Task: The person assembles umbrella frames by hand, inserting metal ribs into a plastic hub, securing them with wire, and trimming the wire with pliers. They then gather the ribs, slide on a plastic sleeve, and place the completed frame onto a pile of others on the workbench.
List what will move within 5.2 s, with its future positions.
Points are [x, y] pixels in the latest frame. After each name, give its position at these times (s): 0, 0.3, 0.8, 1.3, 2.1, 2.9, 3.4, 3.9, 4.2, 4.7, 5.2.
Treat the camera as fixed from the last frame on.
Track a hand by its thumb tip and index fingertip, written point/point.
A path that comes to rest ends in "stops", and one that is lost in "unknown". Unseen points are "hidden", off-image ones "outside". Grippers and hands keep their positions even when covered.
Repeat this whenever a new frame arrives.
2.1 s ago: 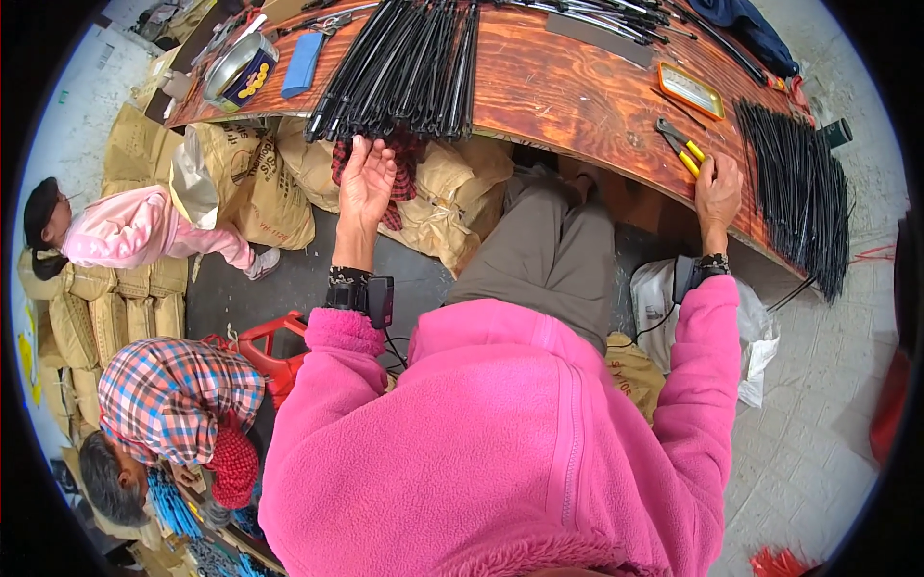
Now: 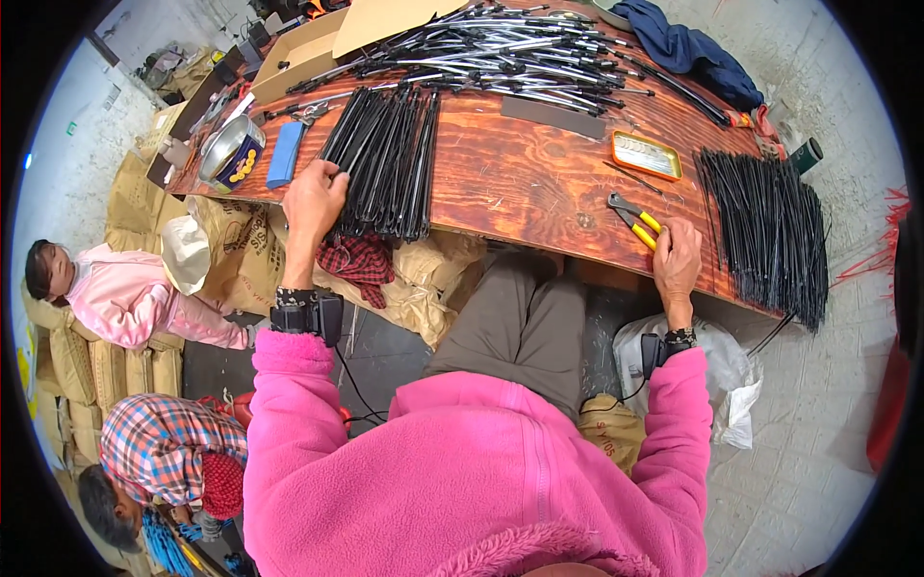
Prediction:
folded black umbrella frame: [344, 133] [309, 124] [455, 292] [448, 304] [336, 158] [344, 161] [350, 159] [362, 152] [357, 155] [362, 158] [362, 146]
left hand: [346, 176]/[333, 170] [272, 155]/[272, 149] [360, 264]/[373, 254] [384, 235]/[404, 224] [295, 242]/[295, 224] [320, 240]/[302, 230] [344, 245]/[297, 230] [333, 240]/[292, 227] [331, 239]/[294, 227] [346, 241]/[299, 232] [367, 231]/[307, 224]
right hand: [668, 231]/[667, 226] [666, 230]/[666, 225] [634, 224]/[623, 202] [510, 376]/[512, 351] [329, 176]/[340, 179] [339, 165]/[344, 161] [335, 156]/[362, 136] [360, 154]/[369, 143] [352, 153]/[363, 148] [361, 151]/[365, 157] [360, 156]/[361, 154]

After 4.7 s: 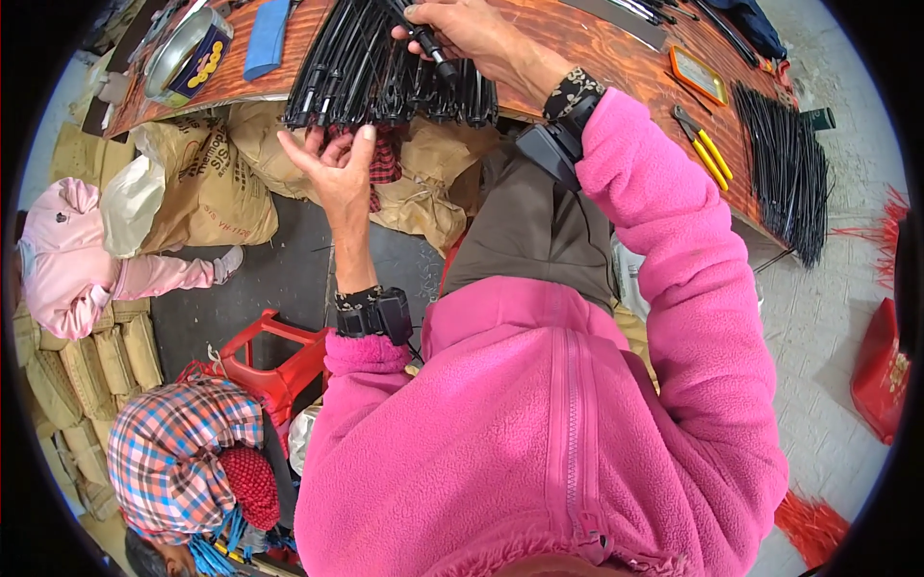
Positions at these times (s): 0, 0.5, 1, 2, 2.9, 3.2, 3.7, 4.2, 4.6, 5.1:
folded black umbrella frame: [409, 20] [400, 9] [455, 15] hidden hidden hidden hidden hidden hidden hidden
bunch of thin black umbrella ribs: hidden hidden hidden hidden hidden [764, 122] [790, 135] [834, 153] [783, 117] [600, 132]
left hand: [369, 131]/[291, 129] [401, 116]/[304, 116] [371, 147]/[307, 137] [614, 110]/[616, 106] [612, 100]/[613, 96] [609, 99]/[613, 94] [611, 98]/[614, 94] [610, 96]/[613, 92] [613, 99]/[613, 90] [589, 50]/[608, 62]
right hand: [410, 10]/[411, 19] [399, 19]/[393, 19] [483, 24]/outside [747, 131]/[757, 134] [729, 121]/[737, 128] [759, 119]/[761, 124] [784, 131]/[781, 139] [834, 128]/[820, 139] [777, 116]/[765, 117] [687, 131]/[687, 136]

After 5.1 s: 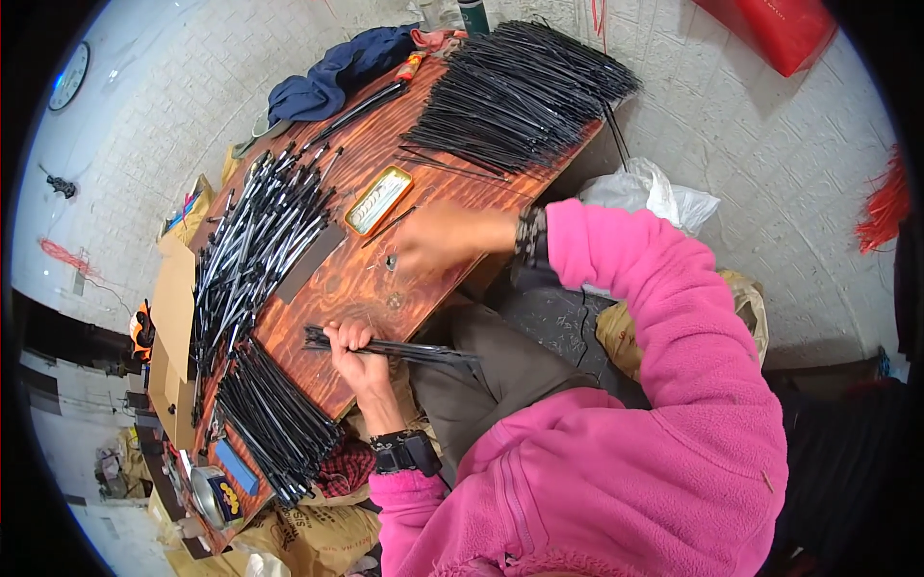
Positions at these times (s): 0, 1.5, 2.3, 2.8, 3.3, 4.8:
bunch of thin black umbrella ribs: [387, 348] [395, 335] [289, 316] [294, 289] [333, 262] [344, 337]
left hand: [320, 327]/[331, 321] [338, 315]/[344, 305] [334, 316]/[319, 298] [316, 309]/[324, 292] [332, 305]/[340, 281] [294, 317]/[300, 301]
right hand: [408, 267]/[421, 256] [411, 319]/[411, 309] [278, 345]/[273, 331] [265, 294]/[272, 306] [297, 274]/[302, 289] [440, 357]/[451, 370]

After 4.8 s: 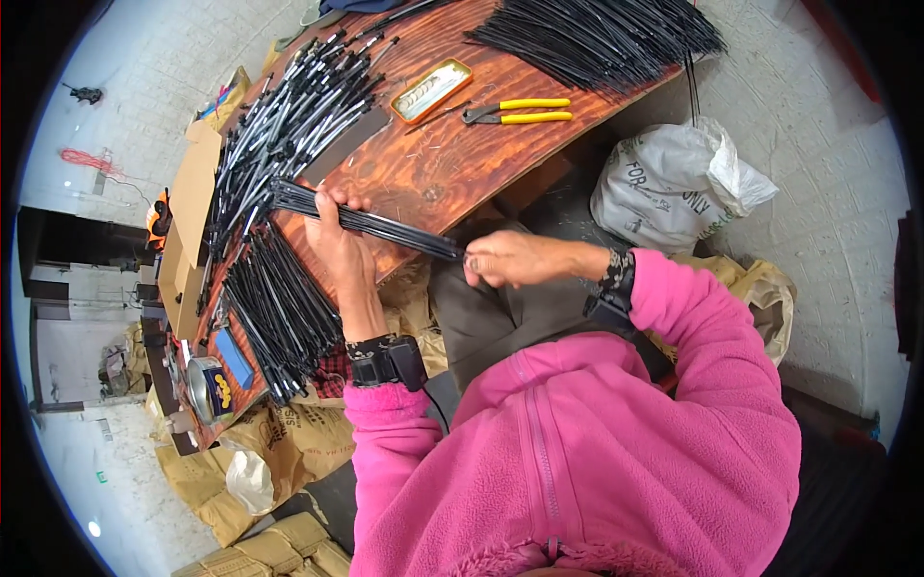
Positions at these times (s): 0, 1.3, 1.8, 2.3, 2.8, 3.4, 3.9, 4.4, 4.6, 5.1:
bunch of thin black umbrella ribs: [368, 224] [409, 224] [409, 231] [409, 229] [403, 222] [379, 208] [373, 212] [345, 194] [312, 162] [317, 162]
left hand: [316, 196]/[326, 181] [440, 270]/[450, 277] [442, 280]/[448, 272] [431, 294]/[417, 275] [387, 292]/[382, 285] [420, 271]/[415, 268] [423, 256]/[417, 250] [344, 194]/[343, 176] [308, 165]/[307, 146] [320, 166]/[323, 152]
right hand: [469, 261]/[478, 278] [462, 292]/[473, 314] [466, 292]/[480, 311] [471, 278]/[483, 303] [477, 263]/[490, 290] [460, 279]/[474, 299] [453, 280]/[463, 300] [454, 278]/[462, 285] [431, 242]/[430, 240] [404, 224]/[395, 218]

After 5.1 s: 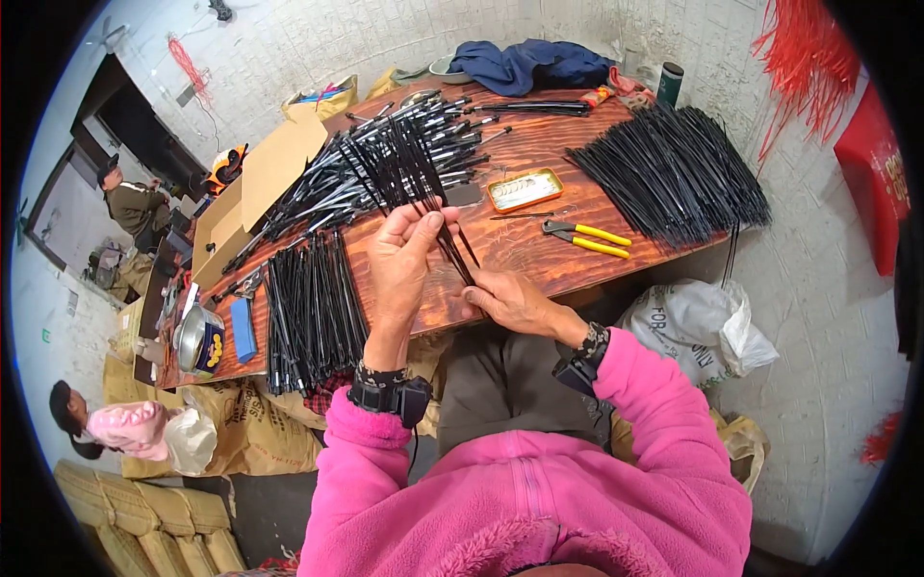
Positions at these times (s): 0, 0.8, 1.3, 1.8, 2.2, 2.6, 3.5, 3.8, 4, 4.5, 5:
bunch of thin black umbrella ribs: [426, 209] [446, 259] [445, 264] [451, 271] [449, 264] [448, 261] [454, 263] [453, 263] [454, 262] [453, 268] [451, 271]
left hand: [434, 216]/[438, 205] [428, 226]/[440, 225] [434, 239]/[441, 227] [432, 243]/[439, 232] [435, 243]/[440, 228] [439, 247]/[442, 231] [434, 242]/[432, 246] [433, 241]/[430, 243] [432, 240]/[430, 235] stops
right hand: [469, 293]/[462, 284] [470, 299]/[451, 304] [461, 284]/[460, 295] [467, 277]/[471, 289] [467, 275]/[475, 288] [465, 276]/[475, 288] [471, 271]/[479, 283] [470, 272]/[476, 285] [471, 269]/[477, 283] [469, 273]/[476, 285] [467, 276]/[473, 290]

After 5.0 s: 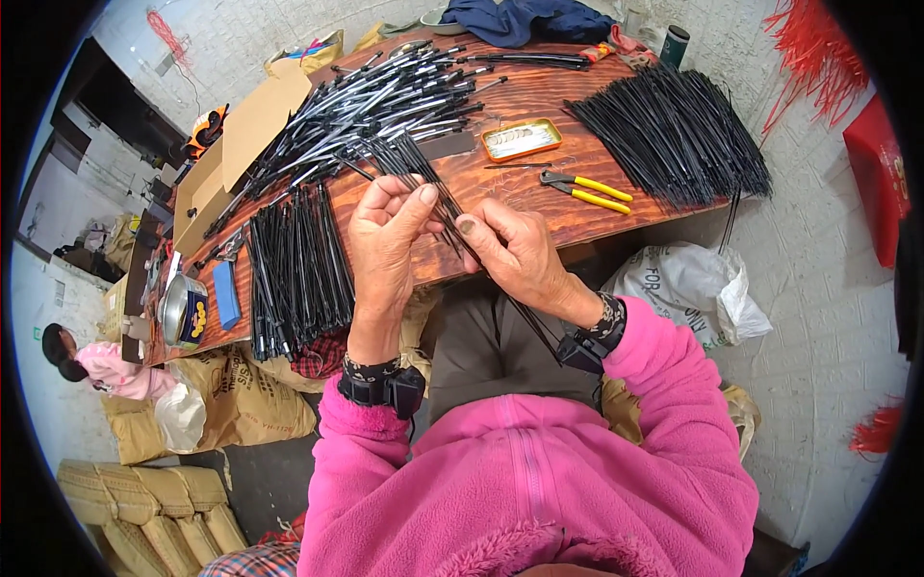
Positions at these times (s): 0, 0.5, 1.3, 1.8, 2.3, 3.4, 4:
bunch of thin black umbrella ribs: [448, 219] [445, 218] [451, 225] [450, 231] [453, 235] [443, 218] [455, 239]
single black umbrella rib: hidden hidden hidden [484, 175] [475, 200] [589, 155] [589, 155]
left hand: [425, 190]/[418, 183] [428, 190]/[416, 184] [432, 192]/[420, 182] [430, 196]/[418, 179] [456, 219]/[453, 197] [426, 192]/[422, 177] [435, 225]/[442, 214]
right hand: [465, 225]/[471, 241] [460, 223]/[473, 242] [467, 218]/[476, 227] [476, 201]/[486, 215] [476, 167]/[482, 195] [525, 162]/[515, 179] [468, 242]/[460, 271]

